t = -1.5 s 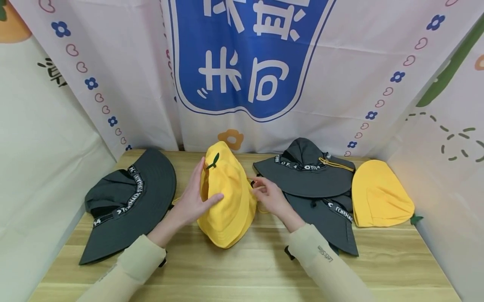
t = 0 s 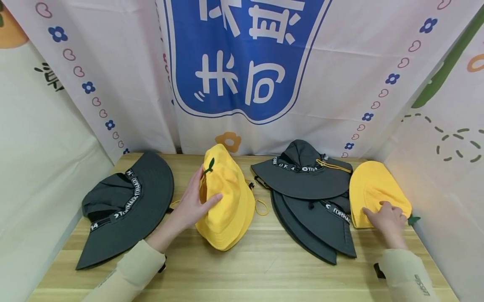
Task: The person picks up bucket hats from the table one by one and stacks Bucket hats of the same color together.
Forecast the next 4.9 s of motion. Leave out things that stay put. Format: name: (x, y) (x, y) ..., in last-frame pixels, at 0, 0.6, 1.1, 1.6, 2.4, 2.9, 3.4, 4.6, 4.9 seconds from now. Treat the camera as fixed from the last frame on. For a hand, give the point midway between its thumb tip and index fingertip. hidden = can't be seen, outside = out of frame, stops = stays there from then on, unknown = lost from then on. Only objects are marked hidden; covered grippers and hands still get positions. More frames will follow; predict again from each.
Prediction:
yellow bucket hat with green sprout: (378, 194) (378, 194) (377, 193) (376, 192) (373, 190) (373, 180) (368, 172) (306, 166) (297, 167)
right hand: (366, 205) (383, 206) (389, 210) unknown

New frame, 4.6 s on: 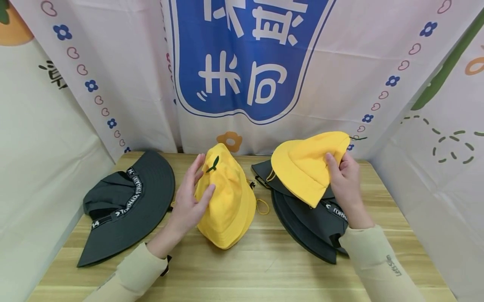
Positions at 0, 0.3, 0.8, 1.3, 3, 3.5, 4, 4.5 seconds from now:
yellow bucket hat with green sprout: (309, 165) (300, 166) (287, 168) (285, 168) (280, 183) (278, 171) (259, 165) (231, 161)
left hand: (202, 170) (219, 177) (245, 179) (244, 178) (247, 166) (237, 160) (216, 150) (189, 147)
right hand: (318, 152) (310, 153) (296, 158) (290, 163) unknown

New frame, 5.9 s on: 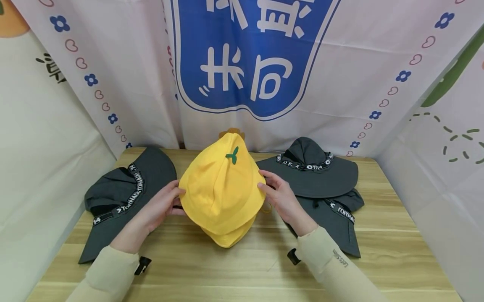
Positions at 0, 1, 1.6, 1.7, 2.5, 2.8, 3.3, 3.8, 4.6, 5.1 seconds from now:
yellow bucket hat with green sprout: (222, 185) (225, 193) (224, 193) (224, 193) (222, 191) (218, 189) (206, 184) (195, 179) (177, 185) (163, 201)
stack of yellow bucket hats: (227, 238) hidden hidden hidden (224, 239) (219, 236) (207, 231) (195, 225) (179, 224) (162, 224)
dark grey bucket hat with lettered band: (123, 198) (123, 198) (123, 198) (123, 198) (128, 200) (128, 200) (117, 190) (80, 156) (105, 103) (143, 104)
left hand: (181, 185) (192, 193) (190, 190) (182, 190) (90, 216) (98, 225) (91, 200) (62, 178) (91, 132) (138, 139)
right hand: (252, 176) (244, 185) (238, 200) (238, 201) (234, 202) (231, 199) unknown

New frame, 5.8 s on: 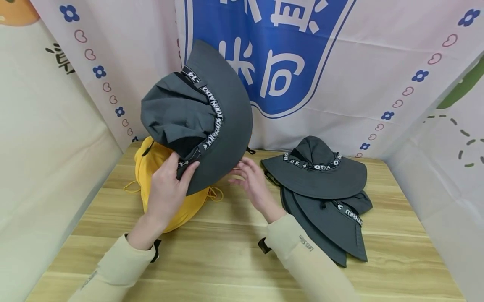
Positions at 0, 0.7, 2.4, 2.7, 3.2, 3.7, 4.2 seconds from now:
dark grey bucket hat with lettered band: (198, 116) (235, 137) (247, 157) (252, 163) (244, 184) (235, 192) (228, 199)
left hand: (186, 161) (207, 177) (224, 194) (214, 181) (205, 176) (190, 174) (192, 180)
right hand: (229, 161) (264, 156) (285, 152) (287, 156) (277, 173) (268, 181) (257, 189)

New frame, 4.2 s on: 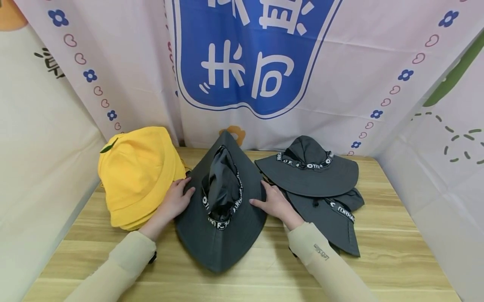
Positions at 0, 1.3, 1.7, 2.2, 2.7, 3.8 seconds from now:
dark grey bucket hat with lettered band: (306, 166) (306, 166) (306, 166) (306, 166) (307, 167) (327, 149)
right hand: (251, 189) (248, 195) (255, 187) (317, 167) (347, 180) (361, 144)

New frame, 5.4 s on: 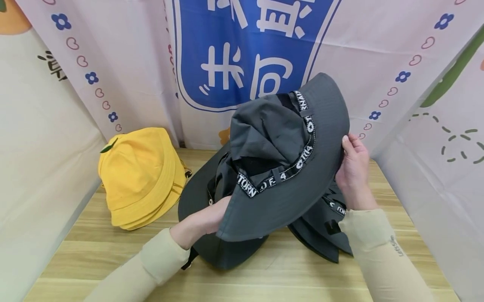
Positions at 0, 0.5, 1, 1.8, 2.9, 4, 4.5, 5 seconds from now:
dark grey bucket hat with lettered band: (284, 158) (271, 166) (273, 165) (289, 176) (240, 183) (230, 196) (229, 199) (229, 200)
right hand: (335, 131) (316, 139) (307, 148) (316, 145) (289, 159) (265, 177) (259, 179) (258, 181)

